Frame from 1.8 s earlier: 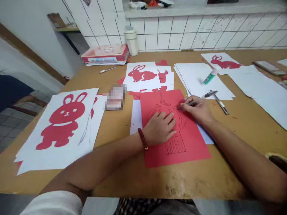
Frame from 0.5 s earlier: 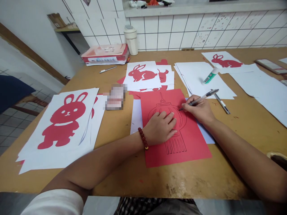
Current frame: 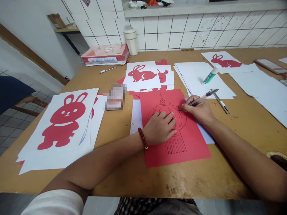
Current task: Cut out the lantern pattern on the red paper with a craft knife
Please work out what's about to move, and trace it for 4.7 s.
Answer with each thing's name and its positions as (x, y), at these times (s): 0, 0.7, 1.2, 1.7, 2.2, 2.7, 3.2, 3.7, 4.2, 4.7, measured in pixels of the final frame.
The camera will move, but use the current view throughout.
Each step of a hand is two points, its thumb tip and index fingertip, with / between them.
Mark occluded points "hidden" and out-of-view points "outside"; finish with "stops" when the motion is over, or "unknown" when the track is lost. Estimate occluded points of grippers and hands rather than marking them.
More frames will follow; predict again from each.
grey and black pen: (198, 100) (198, 100) (204, 103) (201, 104) stops

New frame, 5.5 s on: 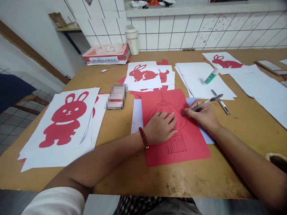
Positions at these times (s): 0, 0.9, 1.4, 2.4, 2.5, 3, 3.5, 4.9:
grey and black pen: (202, 105) (202, 106) (202, 106) (208, 104) (212, 101) (207, 107) stops
right hand: (183, 109)/(191, 112) (184, 110)/(191, 113) (184, 110)/(191, 113) (188, 106)/(195, 109) (194, 100)/(199, 104) (187, 113)/(192, 114) stops

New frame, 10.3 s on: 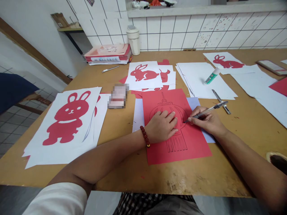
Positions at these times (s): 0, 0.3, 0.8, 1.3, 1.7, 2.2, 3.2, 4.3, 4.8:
grey and black pen: (205, 112) (205, 112) (204, 113) (204, 114) (204, 114) (203, 115) (217, 107) (193, 102) (193, 101)
right hand: (186, 119)/(191, 120) (186, 119)/(190, 120) (185, 121)/(190, 121) (185, 123)/(189, 121) (185, 123)/(190, 122) (185, 123)/(189, 122) (197, 106)/(199, 102) (175, 103)/(178, 105) (176, 103)/(179, 105)

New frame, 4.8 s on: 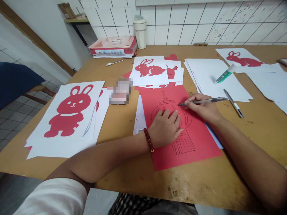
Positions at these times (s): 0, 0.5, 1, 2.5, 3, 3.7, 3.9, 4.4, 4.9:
grey and black pen: (203, 102) (203, 102) (205, 102) (209, 104) (209, 104) (210, 105) stops
right hand: (182, 102)/(186, 104) (183, 102)/(187, 104) (184, 104)/(189, 105) (188, 105)/(191, 107) (188, 105)/(192, 108) (189, 107)/(193, 109) stops

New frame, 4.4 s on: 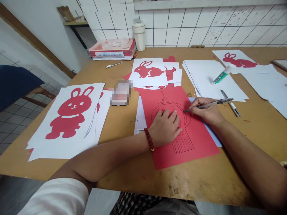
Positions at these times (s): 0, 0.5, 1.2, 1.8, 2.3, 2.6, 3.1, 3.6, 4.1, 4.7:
grey and black pen: (208, 105) (208, 106) (209, 105) (208, 106) (213, 102) (212, 107) (211, 107) stops
right hand: (187, 109)/(192, 110) (187, 109)/(192, 111) (188, 110)/(193, 111) (188, 110)/(193, 112) (195, 101)/(195, 102) (193, 110)/(195, 110) (192, 112)/(195, 113) stops

